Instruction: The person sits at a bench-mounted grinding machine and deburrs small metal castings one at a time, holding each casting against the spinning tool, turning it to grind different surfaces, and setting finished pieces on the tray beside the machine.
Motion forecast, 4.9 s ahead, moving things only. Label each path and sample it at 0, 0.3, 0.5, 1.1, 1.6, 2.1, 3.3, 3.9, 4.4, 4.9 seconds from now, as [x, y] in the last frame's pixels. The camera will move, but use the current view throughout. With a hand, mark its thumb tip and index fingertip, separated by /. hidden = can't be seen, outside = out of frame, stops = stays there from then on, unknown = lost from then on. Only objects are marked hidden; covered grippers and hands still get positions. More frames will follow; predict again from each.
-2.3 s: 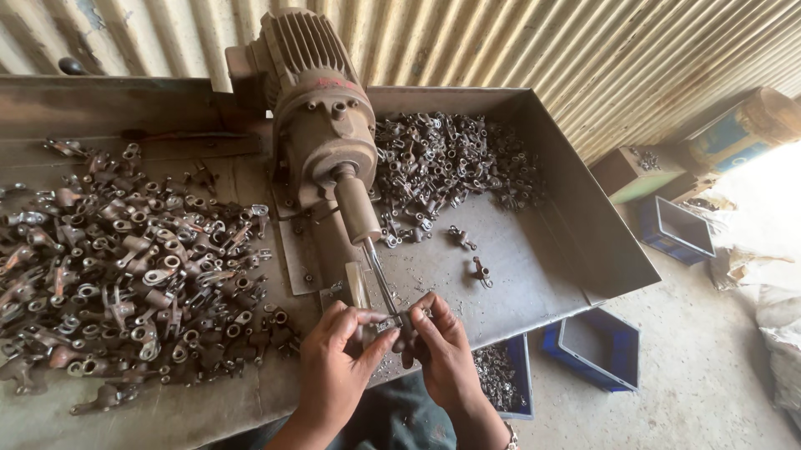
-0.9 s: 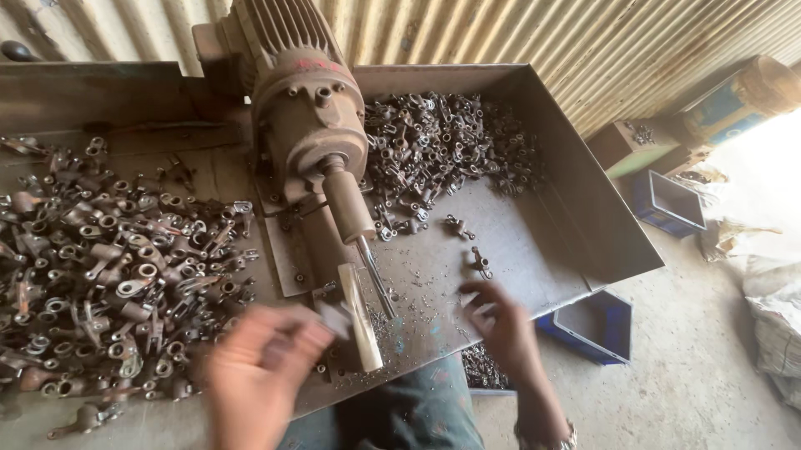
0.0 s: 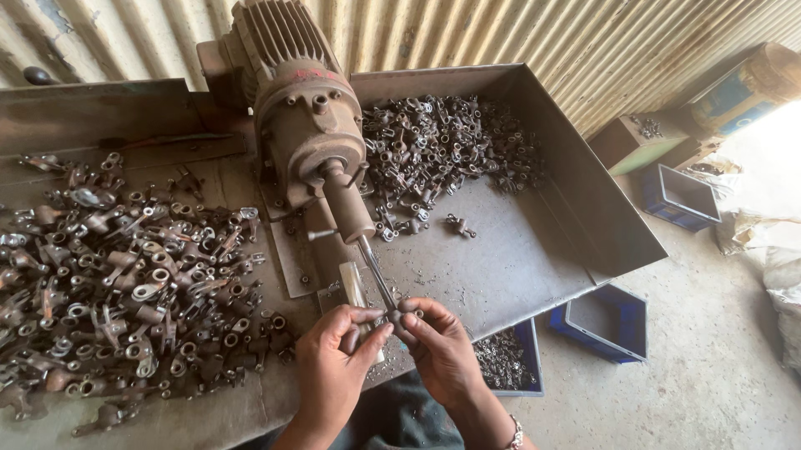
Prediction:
small metal casting: [392, 319] [391, 318] [386, 309] [316, 307] hidden hidden hidden hidden hidden hidden
small metal casting: hidden hidden hidden hidden [398, 270] [388, 324] [210, 286] hidden hidden hidden
small metal casting: hidden hidden hidden hidden [390, 223] [390, 223] [390, 223] [411, 319] [383, 319] [374, 293]
left hand: [386, 328]/[378, 317] [384, 325]/[377, 320] [377, 311]/[373, 308] [297, 318]/[297, 318] [338, 332]/[333, 315] [381, 334]/[370, 315] [203, 302]/[188, 310] [354, 349]/[342, 322] [368, 325]/[365, 310] [357, 293]/[353, 288]
right hand: [411, 318]/[408, 308] [409, 315]/[406, 304] [401, 297]/[400, 287] [402, 302]/[396, 279] [395, 278]/[395, 269] [406, 312]/[403, 313] [406, 282]/[405, 262] [408, 310]/[397, 299] [391, 307]/[394, 309] [380, 281]/[383, 288]

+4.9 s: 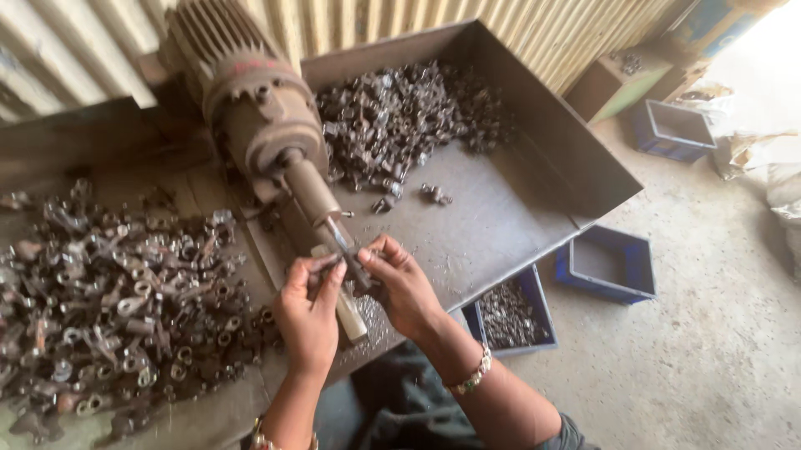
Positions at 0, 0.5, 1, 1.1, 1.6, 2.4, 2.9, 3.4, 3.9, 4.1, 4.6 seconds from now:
small metal casting: [434, 195] [434, 195] [397, 314] [382, 304] [365, 287] [369, 344] hidden hidden hidden hidden hidden
small metal casting: [383, 204] [383, 204] [383, 204] [383, 204] [383, 204] [383, 204] [390, 238] [379, 300] [352, 263] [350, 259] [146, 280]
left hand: [344, 271]/[340, 268] [156, 304]/[100, 287] [369, 321]/[350, 294] [372, 317]/[356, 297] [357, 303]/[351, 294] [358, 345]/[355, 339] [283, 309]/[271, 283] [361, 315]/[350, 299] [342, 280]/[332, 271] [338, 261]/[332, 253] [153, 303]/[127, 287]
right hand: [365, 256]/[369, 262] [443, 213]/[447, 177] [394, 332]/[390, 305] [390, 328]/[382, 301] [381, 292]/[375, 284] [403, 340]/[393, 330] [399, 246]/[384, 231] [374, 328]/[370, 298] [367, 265]/[365, 260] [362, 252]/[362, 248] [399, 236]/[401, 221]

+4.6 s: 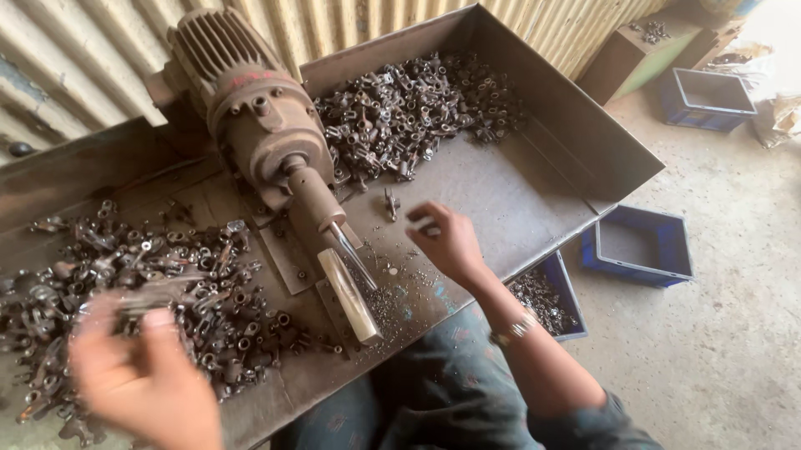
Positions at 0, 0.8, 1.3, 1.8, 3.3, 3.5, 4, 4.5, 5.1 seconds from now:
small metal casting: [392, 204] [382, 306] [358, 271] [297, 314] hidden hidden hidden hidden hidden
small metal casting: hidden hidden hidden hidden [369, 304] [367, 299] [351, 269] [196, 298] hidden
left hand: [169, 315]/[144, 301] [376, 319]/[361, 302] [349, 283]/[345, 272] [266, 327]/[263, 321] [364, 322]/[337, 297] [358, 310]/[350, 300] [341, 272]/[337, 264] [182, 318]/[154, 301] [360, 333]/[352, 313]
right hand: [409, 234]/[410, 218] [384, 290]/[384, 291] [369, 265]/[370, 266] [395, 304]/[392, 280] [386, 297]/[380, 295] [385, 293]/[381, 292] [365, 261]/[362, 262] [404, 238]/[400, 226] [424, 245]/[416, 230]

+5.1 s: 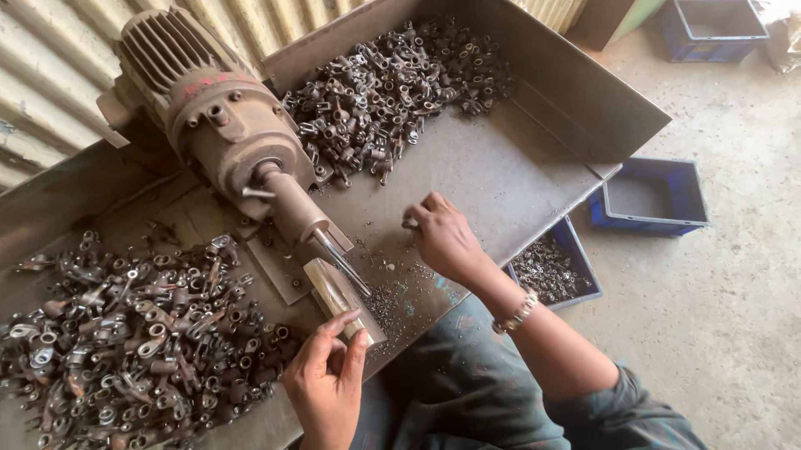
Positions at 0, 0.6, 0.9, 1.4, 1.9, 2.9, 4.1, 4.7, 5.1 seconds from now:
small metal casting: [411, 222] [376, 306] [362, 293] [382, 323] hidden hidden hidden hidden hidden
small metal casting: hidden hidden hidden hidden hidden [378, 305] [356, 273] hidden hidden
left hand: [361, 333]/[351, 314] [371, 315]/[357, 305] [353, 300]/[347, 295] [374, 327]/[364, 320] [223, 348]/[188, 327] [371, 313]/[357, 308] [348, 281]/[338, 276] [151, 352]/[89, 338] [322, 336]/[304, 310]
right hand: [419, 230]/[409, 216] [387, 292]/[388, 291] [372, 279]/[376, 279] [387, 310]/[390, 302] [387, 194]/[375, 183] [387, 291]/[388, 293] [363, 262]/[369, 263] [386, 165]/[373, 142] [413, 241]/[408, 237]

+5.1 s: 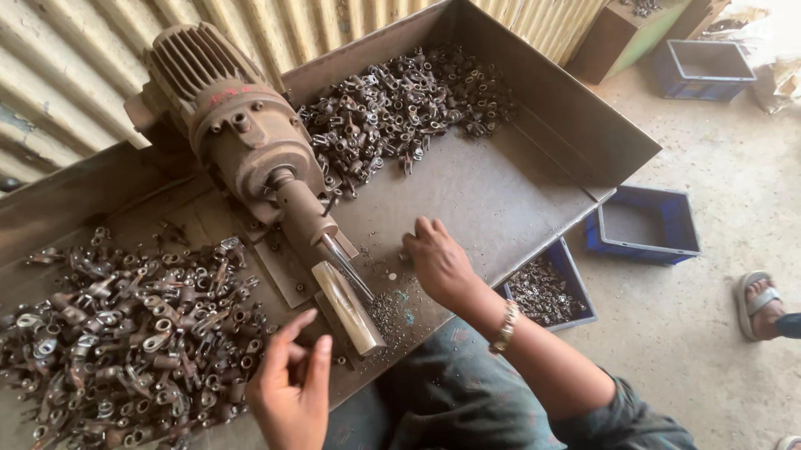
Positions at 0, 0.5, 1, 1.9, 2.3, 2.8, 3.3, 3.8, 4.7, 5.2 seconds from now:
small metal casting: [407, 254] [384, 308] [374, 300] [220, 309] hidden hidden hidden hidden hidden hidden
small metal casting: hidden hidden hidden hidden [408, 176] [429, 225] [404, 280] [374, 298] [102, 334] hidden
small metal casting: hidden hidden hidden hidden hidden [406, 241] [404, 245] [404, 245] [404, 245] [381, 316]
left hand: [323, 341]/[307, 315] [382, 321]/[361, 303] [368, 310]/[358, 306] [215, 319]/[208, 325] [269, 332]/[245, 311] [342, 328]/[324, 301] [370, 326]/[353, 305] [368, 304]/[359, 300] [132, 356]/[91, 344] [376, 330]/[358, 307]
right hand: [414, 255]/[409, 250] [406, 293]/[398, 293] [388, 296]/[385, 291] [419, 237]/[415, 218] [421, 184]/[407, 158] [445, 229]/[431, 208] [415, 268]/[410, 266] [386, 288]/[389, 285] [428, 244]/[394, 221] [390, 301]/[394, 321]

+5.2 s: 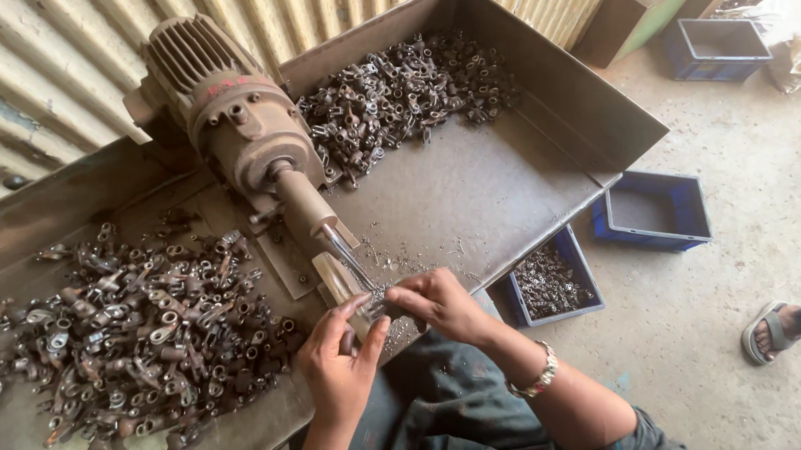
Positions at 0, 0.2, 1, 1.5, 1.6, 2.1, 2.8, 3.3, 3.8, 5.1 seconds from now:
handful of metal castings: hidden hidden hidden hidden hidden hidden [488, 99] [467, 158] [427, 217] [429, 220]
left hand: [378, 320]/[359, 298] [368, 308]/[353, 294] [389, 322]/[380, 314] [323, 321]/[290, 296] [358, 338]/[329, 292] [284, 319]/[259, 301] [269, 314]/[224, 283] [328, 310]/[300, 285] [335, 330]/[311, 297] [382, 313]/[361, 291]
right hand: [391, 291]/[396, 312] [368, 279]/[383, 306] [387, 289]/[404, 325] [416, 294]/[409, 294] [414, 292]/[409, 291] [455, 238]/[447, 242] [460, 101]/[472, 65] [454, 181]/[453, 150] [409, 251]/[396, 223] [418, 259]/[414, 260]

